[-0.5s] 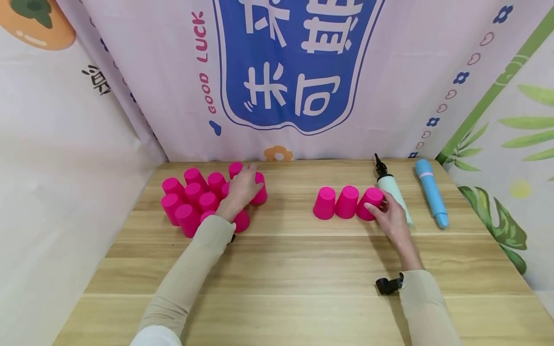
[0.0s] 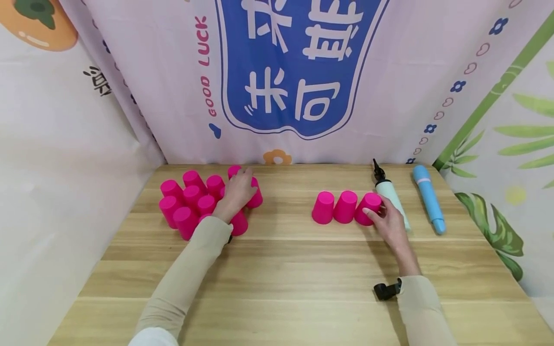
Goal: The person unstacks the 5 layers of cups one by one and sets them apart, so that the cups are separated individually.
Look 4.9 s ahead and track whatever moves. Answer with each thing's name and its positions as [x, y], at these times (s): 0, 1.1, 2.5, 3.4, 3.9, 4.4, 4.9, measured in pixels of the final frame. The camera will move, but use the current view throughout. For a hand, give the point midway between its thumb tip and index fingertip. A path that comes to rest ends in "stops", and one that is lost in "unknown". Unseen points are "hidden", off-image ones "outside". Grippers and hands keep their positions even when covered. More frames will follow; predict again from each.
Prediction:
pink plastic cup: [323, 208] [324, 211] [257, 209] stops
pink plastic cup: [345, 207] [345, 207] [345, 207] [345, 207] [346, 208] [343, 207] [288, 217]
left hand: [247, 180] [319, 202] [251, 198] [297, 195] [339, 200] [335, 200] [280, 210]

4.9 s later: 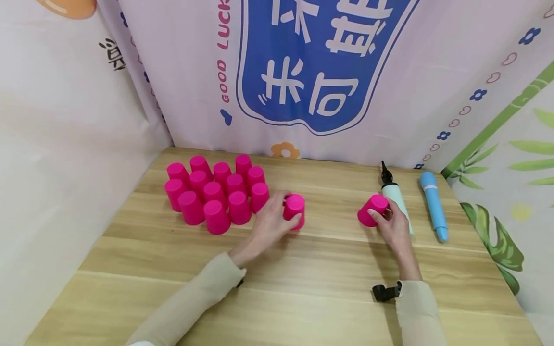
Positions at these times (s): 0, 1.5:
pink plastic cup: [294, 211] [250, 224]
pink plastic cup: [373, 210] [354, 203]
left hand: [289, 204] [243, 217]
right hand: [368, 203] [352, 198]

